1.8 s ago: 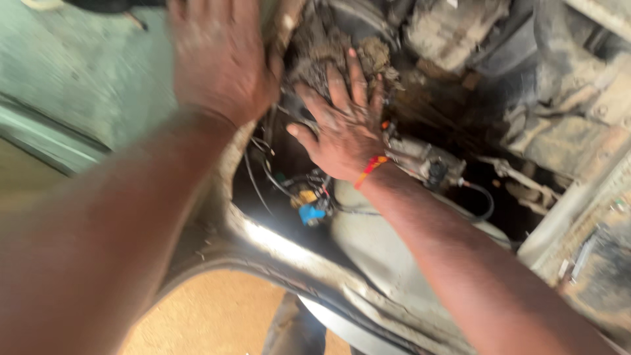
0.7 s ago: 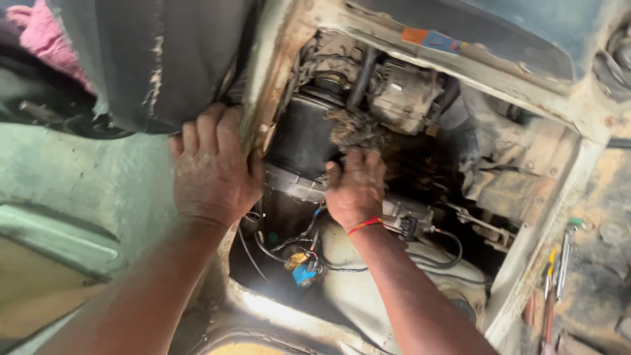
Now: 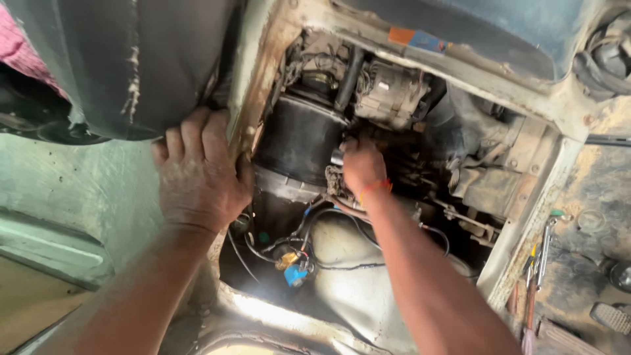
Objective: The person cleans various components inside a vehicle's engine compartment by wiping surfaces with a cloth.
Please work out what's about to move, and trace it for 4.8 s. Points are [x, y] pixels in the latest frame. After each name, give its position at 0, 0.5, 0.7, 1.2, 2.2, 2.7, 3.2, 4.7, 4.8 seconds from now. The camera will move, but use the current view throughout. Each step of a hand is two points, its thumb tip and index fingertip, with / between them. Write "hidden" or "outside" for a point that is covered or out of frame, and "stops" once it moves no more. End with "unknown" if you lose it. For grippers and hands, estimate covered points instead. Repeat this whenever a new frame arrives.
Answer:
dirty grey-brown rag: [340, 173] [336, 184] [303, 145] [335, 135] [372, 134] [297, 89] [362, 170] [335, 140] [334, 136]
left hand: [241, 165]/[221, 114] [245, 161]/[221, 115] [248, 158]/[227, 111] [240, 161]/[219, 112] [244, 162]/[220, 114] [241, 161]/[218, 112] [241, 166]/[217, 113] [232, 163]/[219, 142] unknown
right hand: [349, 149]/[351, 144] [325, 192]/[322, 188] [265, 189]/[275, 165] [331, 142]/[331, 131] [389, 122]/[397, 101] [319, 81]/[307, 76] [408, 142]/[382, 128] [337, 138]/[327, 129] [337, 127]/[330, 120]

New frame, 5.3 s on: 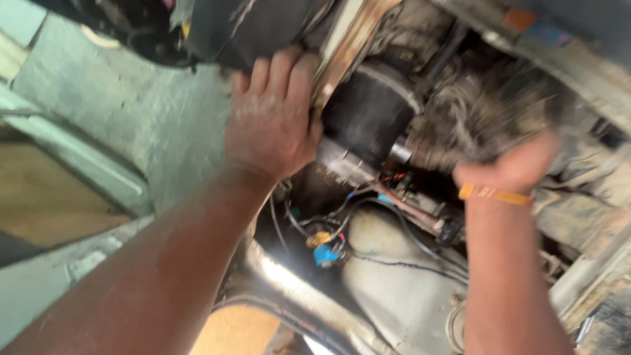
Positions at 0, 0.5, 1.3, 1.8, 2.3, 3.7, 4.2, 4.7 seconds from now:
dirty grey-brown rag: [478, 113] [416, 122] [406, 152] [420, 129] [418, 117] hidden hidden hidden
left hand: [314, 112]/[311, 47] [314, 106]/[314, 39] [315, 100]/[316, 33] [322, 98]/[320, 33] [317, 103]/[317, 46] [325, 106]/[315, 102] unknown
right hand: [527, 103]/[504, 86] [412, 117]/[429, 109] [407, 141]/[400, 140] [403, 155]/[423, 131] [411, 123]/[429, 115] unknown

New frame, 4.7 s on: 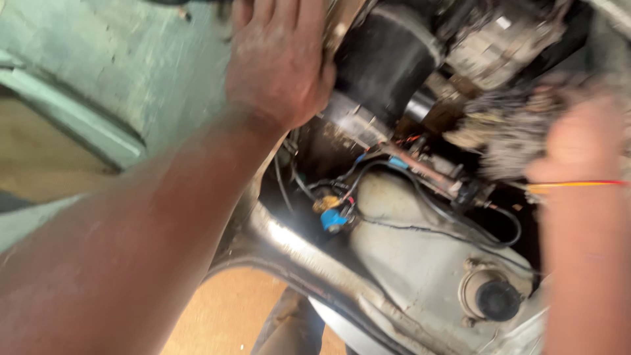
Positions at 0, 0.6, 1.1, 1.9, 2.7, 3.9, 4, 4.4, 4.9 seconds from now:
dirty grey-brown rag: hidden [431, 87] [442, 129] [426, 94] [433, 82] [388, 33] [389, 51] [374, 54] [437, 142]
left hand: [324, 57]/outside [327, 48]/outside [327, 47]/outside [328, 43]/outside [334, 38]/outside [331, 33]/outside [330, 35]/outside [325, 40]/outside [325, 45]/outside

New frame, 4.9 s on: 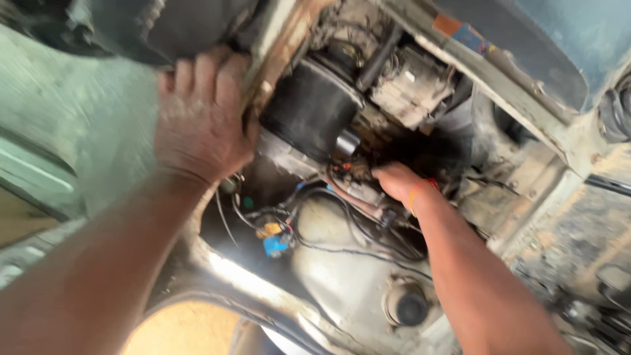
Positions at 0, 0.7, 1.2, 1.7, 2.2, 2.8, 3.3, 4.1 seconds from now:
dirty grey-brown rag: [367, 173] [367, 171] [450, 160] [440, 178] [403, 197] [399, 176] [443, 171] [439, 193]
left hand: [244, 116]/[233, 58] [254, 114]/[244, 53] [437, 191]/[435, 105] [447, 183]/[443, 165] [409, 188]/[406, 179] [424, 223]/[436, 211] [427, 204]/[451, 180] [443, 217]/[437, 191]
right hand: [369, 173]/[371, 180] [387, 185]/[387, 189] [476, 172]/[462, 151] [519, 240]/[538, 246] [516, 246]/[518, 246] [513, 240]/[514, 246] [510, 242]/[511, 252] [501, 241]/[507, 246]

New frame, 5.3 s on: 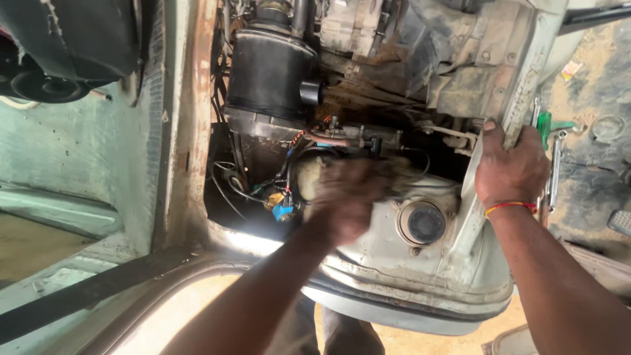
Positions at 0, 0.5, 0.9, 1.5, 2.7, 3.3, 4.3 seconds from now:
dirty grey-brown rag: [380, 177] [304, 149] [300, 145] [289, 167] [274, 196] [270, 197] [263, 199]
left hand: [357, 201]/[374, 183] [326, 178]/[333, 153] [305, 161]/[305, 158] [298, 193]/[292, 181] [258, 209]/[256, 201] [266, 205]/[260, 197] [282, 233]/[277, 218]

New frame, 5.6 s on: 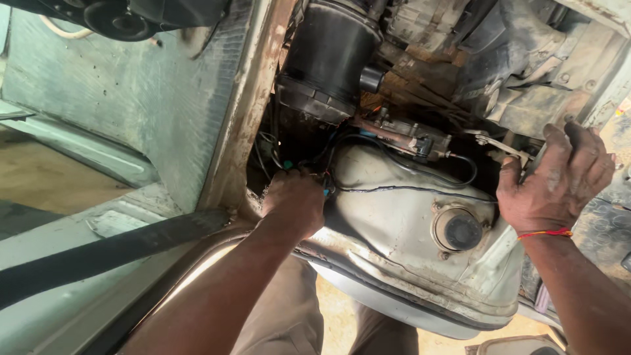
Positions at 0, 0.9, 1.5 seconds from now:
dirty grey-brown rag: [301, 175] [321, 185] [311, 185]
left hand: [309, 210]/[305, 198] [310, 197]/[306, 195] [316, 205]/[308, 189]
right hand: [521, 170]/[548, 144] [519, 166]/[545, 141] [327, 217]/[318, 181]

